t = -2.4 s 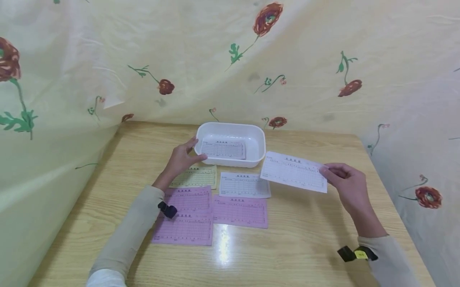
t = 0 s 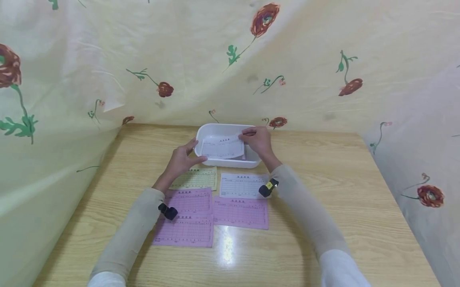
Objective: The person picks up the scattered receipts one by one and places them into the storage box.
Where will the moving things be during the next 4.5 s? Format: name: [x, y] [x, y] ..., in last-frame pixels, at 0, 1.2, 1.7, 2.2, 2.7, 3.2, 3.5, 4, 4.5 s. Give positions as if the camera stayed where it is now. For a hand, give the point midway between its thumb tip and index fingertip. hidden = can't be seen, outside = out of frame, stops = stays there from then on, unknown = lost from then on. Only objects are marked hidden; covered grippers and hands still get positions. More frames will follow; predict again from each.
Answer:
white paper receipt: [244, 186] [244, 186] [244, 186] [244, 186] [245, 186] [251, 186] [255, 183] [257, 177] [256, 158]
right hand: [248, 136] [279, 146] [281, 165] [276, 176] [274, 179] [278, 177] [282, 176] [286, 170] [287, 155]

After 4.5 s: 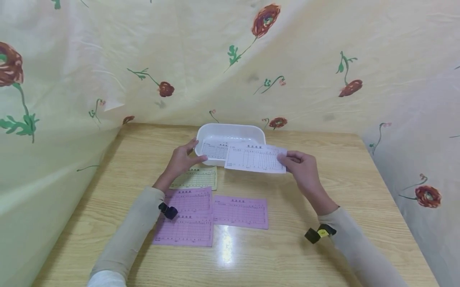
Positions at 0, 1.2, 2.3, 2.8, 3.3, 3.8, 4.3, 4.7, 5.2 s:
white paper receipt: [256, 158] [229, 139] [219, 144] [222, 152] stops
right hand: [287, 156] [258, 134] [244, 140] [250, 136] [267, 140] [277, 162] [276, 190] [273, 201] [270, 205]

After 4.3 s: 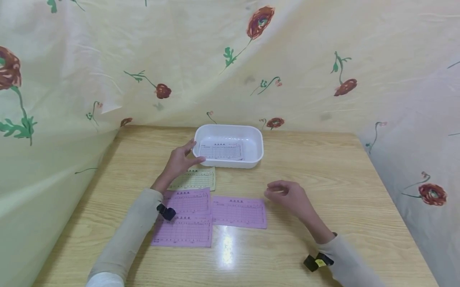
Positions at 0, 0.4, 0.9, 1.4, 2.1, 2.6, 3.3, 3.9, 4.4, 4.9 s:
pink paper receipt: [239, 212] [239, 212] [239, 212] [238, 214] [241, 205] [243, 193] [243, 156] [238, 137] [227, 137] [222, 142]
right hand: [274, 190] [271, 201] [268, 205] [266, 208] [269, 199] [273, 186] [274, 150] [267, 131] [254, 131] [246, 134]

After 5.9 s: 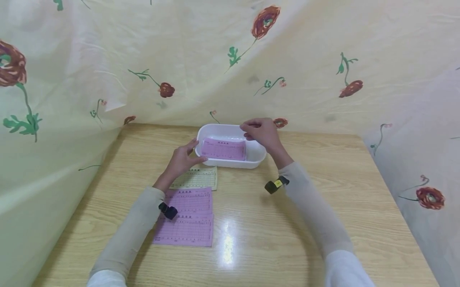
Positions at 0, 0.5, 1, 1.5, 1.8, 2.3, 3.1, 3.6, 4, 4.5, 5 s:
pink paper receipt: [183, 230] [183, 230] [183, 230] [183, 230] [183, 230] [183, 230] [183, 232] [186, 228] [186, 226] [195, 221] [213, 208]
right hand: [249, 126] [239, 146] [228, 181] [224, 207] [221, 214] [219, 218] [218, 224] [219, 218] [217, 216] [224, 210] [242, 195]

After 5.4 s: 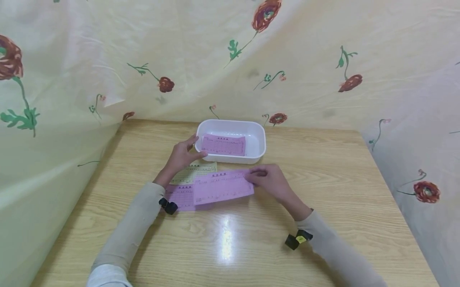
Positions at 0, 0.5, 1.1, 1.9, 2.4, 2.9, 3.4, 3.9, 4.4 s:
pink paper receipt: [223, 187] [228, 160] [231, 136] [225, 138] [221, 145] [224, 148] stops
right hand: [253, 176] [260, 154] [262, 131] [252, 131] [248, 135] [250, 128] [240, 145] [224, 178] [220, 186]

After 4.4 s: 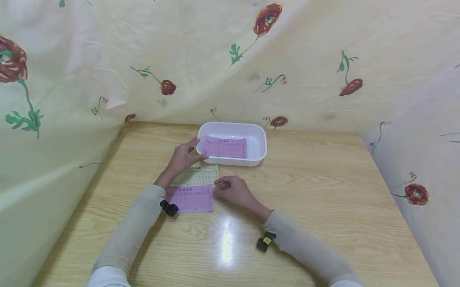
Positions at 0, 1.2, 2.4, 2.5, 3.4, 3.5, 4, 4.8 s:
pink paper receipt: [188, 199] [195, 200] [224, 155] [225, 148] [225, 139] [224, 141] [224, 148] [224, 148]
right hand: [221, 188] [221, 189] [256, 148] [258, 143] [254, 135] [253, 136] [250, 137] [240, 145]

